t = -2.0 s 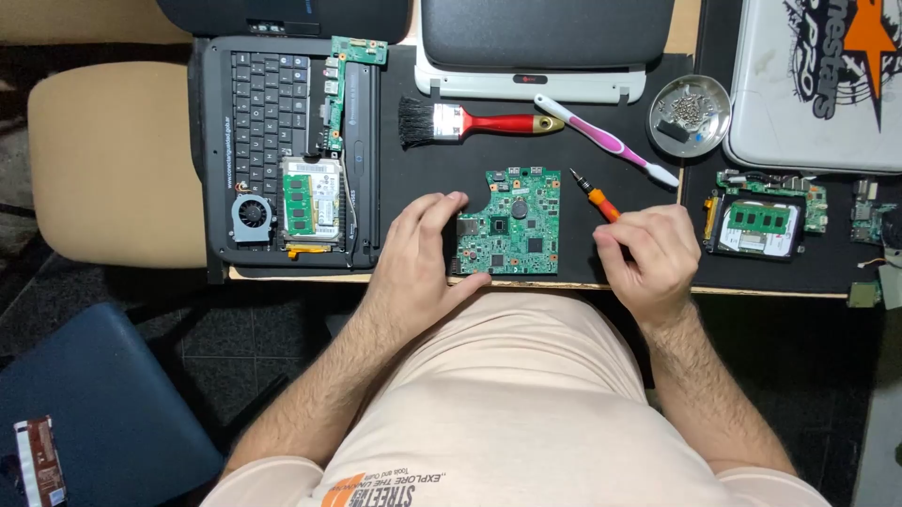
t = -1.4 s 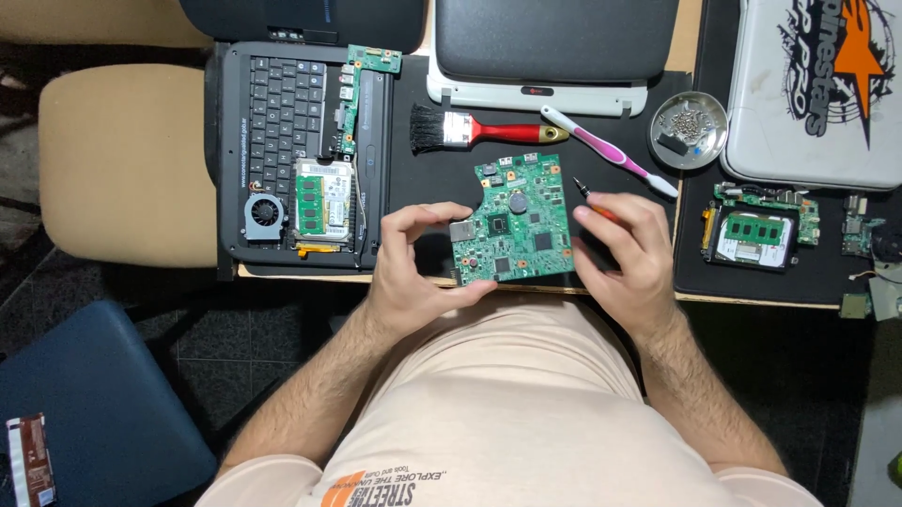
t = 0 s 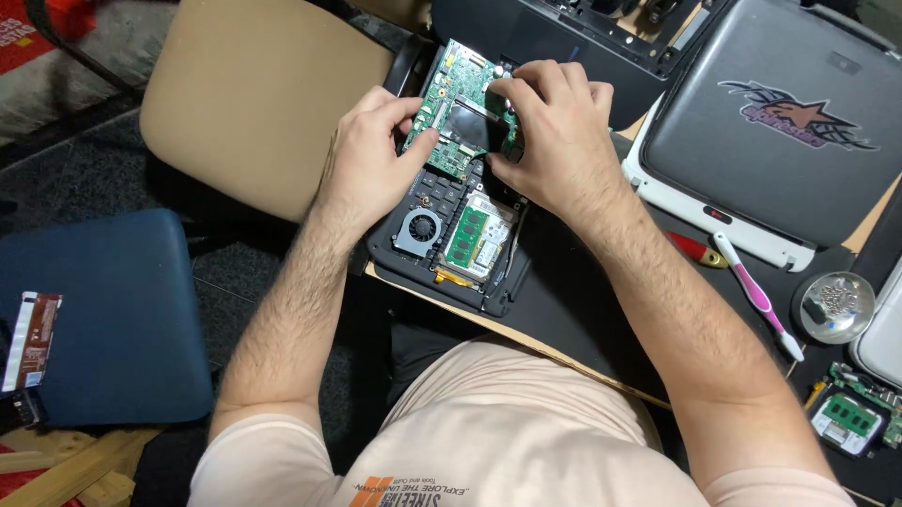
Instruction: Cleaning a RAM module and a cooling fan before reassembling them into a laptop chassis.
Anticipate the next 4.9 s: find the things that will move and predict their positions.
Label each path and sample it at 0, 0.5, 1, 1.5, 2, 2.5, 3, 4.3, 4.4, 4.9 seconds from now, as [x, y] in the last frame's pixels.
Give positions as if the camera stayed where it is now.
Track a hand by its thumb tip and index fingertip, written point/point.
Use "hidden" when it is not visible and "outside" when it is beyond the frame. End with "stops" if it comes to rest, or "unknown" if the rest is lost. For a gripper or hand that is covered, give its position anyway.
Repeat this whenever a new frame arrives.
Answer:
green laptop motherboard: [465, 113] [493, 127] stops
green RAM module: [467, 237] [467, 237] [467, 237] [474, 236] [527, 284] [623, 307] [625, 309] [627, 305] [625, 305] [622, 298]
pink and white toothbrush: [757, 294] [757, 294] [757, 294] [757, 294] [757, 294] [757, 294] [752, 277] [695, 349] [677, 347] [650, 343]
left hand: [432, 130]/[425, 106] [437, 154]/[422, 123] [429, 258]/[442, 216] [473, 262]/[485, 216] [550, 303]/[556, 287] [641, 318]/[650, 302] [640, 318]/[654, 300] [637, 318]/[643, 302] [637, 316]/[639, 301] [637, 310]/[638, 296]
right hand: [495, 162]/[497, 89] [575, 203]/[584, 169] [589, 348]/[614, 375] [606, 351]/[627, 378] [615, 354]/[633, 376] [670, 339]/[670, 334] [763, 297]/[775, 279] [698, 377]/[744, 345] [680, 371]/[699, 342] [662, 360]/[666, 341]

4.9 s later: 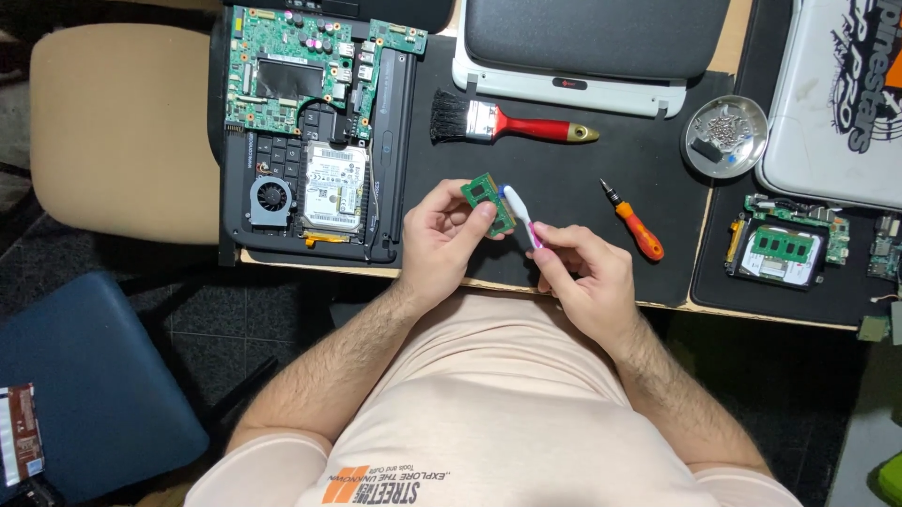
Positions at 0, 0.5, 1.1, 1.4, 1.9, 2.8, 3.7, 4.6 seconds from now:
green RAM module: [488, 203] [487, 201] [494, 206] [484, 199] [505, 220] [517, 242] [503, 217] [481, 194]
left hand: [490, 207]/[491, 193] [487, 204]/[486, 187] [496, 208]/[494, 191] [486, 200]/[482, 183] [507, 216]/[504, 195] [520, 242]/[519, 219] [506, 216]/[504, 197] [482, 195]/[477, 177]
right hand: [541, 250]/[536, 230] [543, 248]/[538, 236] [535, 240]/[532, 233] [533, 243]/[529, 237] [541, 240]/[536, 234] [549, 231]/[545, 222] [544, 241]/[541, 228] [533, 244]/[530, 237]

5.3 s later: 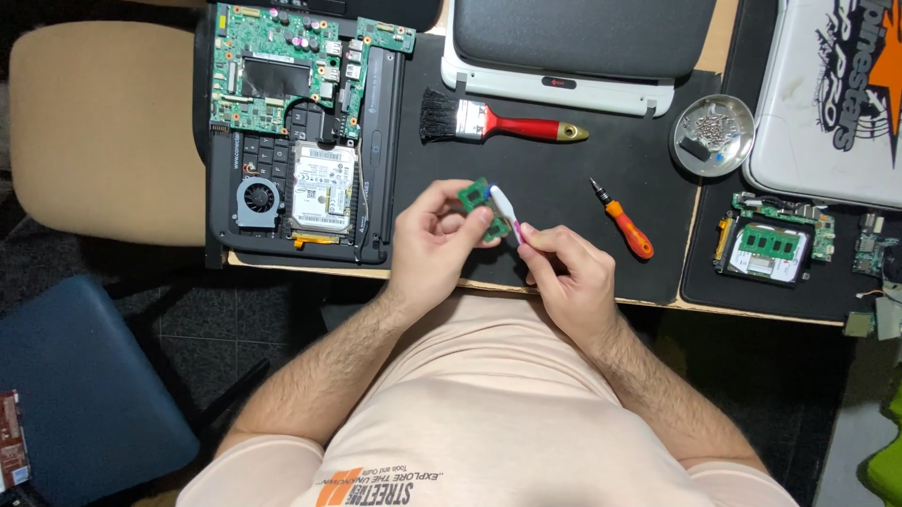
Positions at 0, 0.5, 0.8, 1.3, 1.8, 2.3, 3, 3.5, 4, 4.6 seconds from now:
green RAM module: [483, 208] [480, 212] [482, 216] [488, 229] [461, 202] [494, 231] [508, 251] [466, 206] [496, 246] [518, 241]
pink and white toothbrush: [521, 237] [524, 235] [521, 244] [526, 231] [520, 237] [522, 238] [539, 225] [521, 250] [547, 238] [545, 235]
left hand: [485, 213]/[483, 189] [482, 217]/[481, 193] [487, 224]/[489, 201] [491, 229]/[492, 205] [462, 204]/[459, 184] [497, 232]/[498, 210] [510, 252]/[508, 227] [467, 209]/[467, 190] [498, 245]/[508, 240] [508, 247]/[513, 215]
right hand: [524, 242]/[519, 235] [524, 243]/[523, 239] [528, 247]/[525, 239] [535, 238]/[528, 228] [526, 245]/[521, 236] [527, 245]/[520, 237] [547, 232]/[541, 216] [520, 257]/[517, 252] [551, 245]/[549, 224] [529, 255]/[548, 222]

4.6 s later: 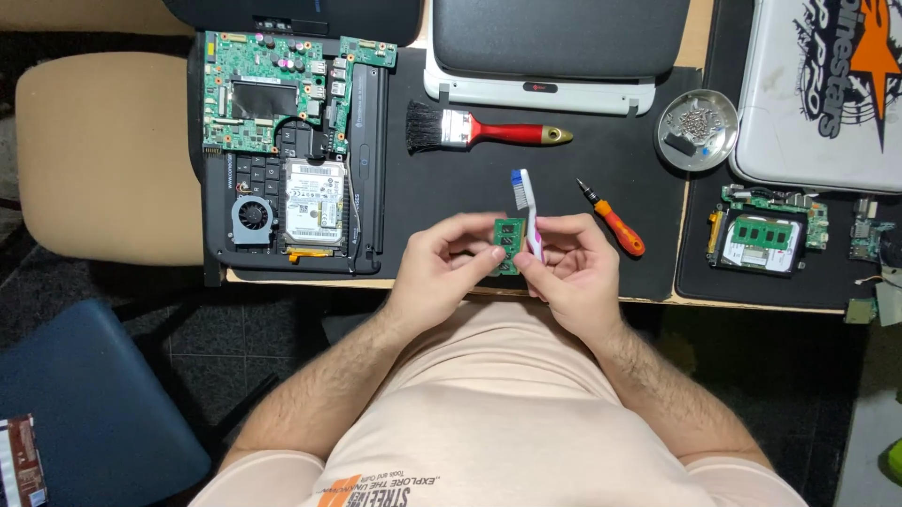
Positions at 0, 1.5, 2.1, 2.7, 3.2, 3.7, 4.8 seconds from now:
green RAM module: [507, 244] [464, 206] [458, 202] [465, 204] [475, 222] [475, 224] [365, 121]
pink and white toothbrush: [534, 237] [509, 245] [508, 246] [508, 245] [522, 232] [512, 236] [515, 238]
left hand: [498, 251]/[501, 218] [462, 214]/[454, 180] [454, 208]/[444, 173] [464, 215]/[458, 181] [472, 226]/[469, 192] [471, 228]/[470, 195] [357, 128]/[368, 93]
right hand: [519, 257]/[537, 223] [517, 253]/[508, 238] [518, 253]/[506, 240] [514, 251]/[506, 238] [529, 239]/[522, 220] [521, 242]/[515, 223] [522, 248]/[518, 231]

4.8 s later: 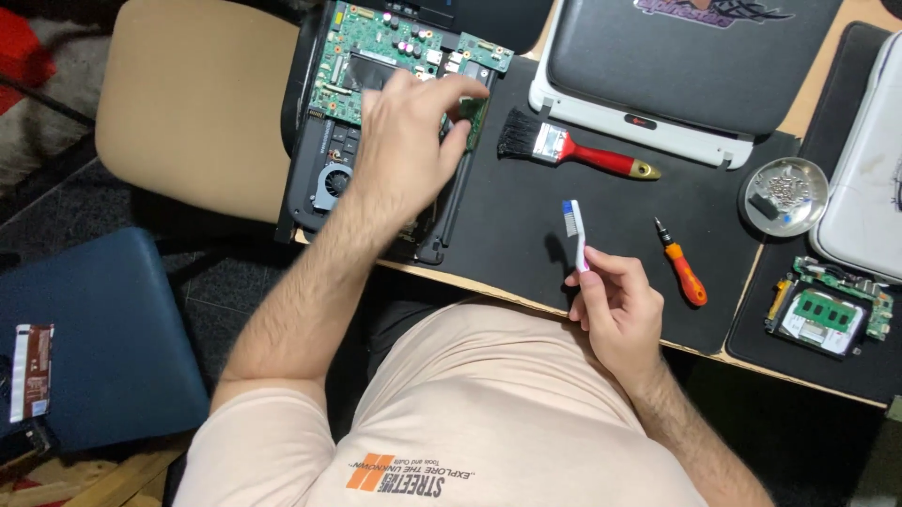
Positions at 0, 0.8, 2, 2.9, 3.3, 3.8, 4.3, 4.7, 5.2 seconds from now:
green RAM module: [472, 121] [469, 100] stops
small wireless card with white label: hidden [390, 186] [549, 227] [545, 223] [551, 230] [554, 229] [553, 235] [542, 211] [552, 228]
left hand: [461, 126]/[484, 95] [414, 179]/[398, 172] [541, 223]/[538, 209] [546, 232]/[544, 211] [556, 237]/[558, 221] [553, 233]/[556, 220] [558, 238]/[559, 228] [546, 217]/[549, 203] [550, 232]/[554, 219]

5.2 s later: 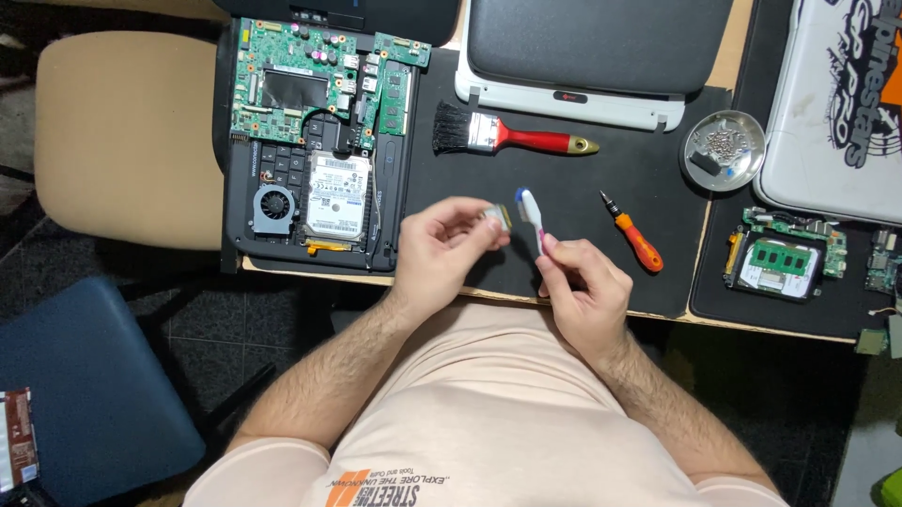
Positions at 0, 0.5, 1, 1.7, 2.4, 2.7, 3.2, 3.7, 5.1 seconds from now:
small wireless card with white label: [498, 218] [497, 227] [492, 220] [502, 231] [534, 247] [526, 248] [501, 210] [491, 205] [497, 217]
left hand: [496, 222]/[499, 208] [501, 230]/[503, 217] [497, 226]/[501, 213] [507, 238]/[510, 223] [515, 249]/[543, 248] [526, 255]/[533, 244] [501, 216]/[509, 204] [495, 210]/[498, 196] [501, 220]/[504, 206]
right hand: [542, 254]/[538, 245] [534, 258]/[530, 248] [533, 262]/[529, 248] [547, 255]/[544, 237] [537, 260]/[552, 223] [537, 262]/[556, 227] [540, 264]/[543, 245] [533, 261]/[532, 249] [537, 261]/[536, 252]

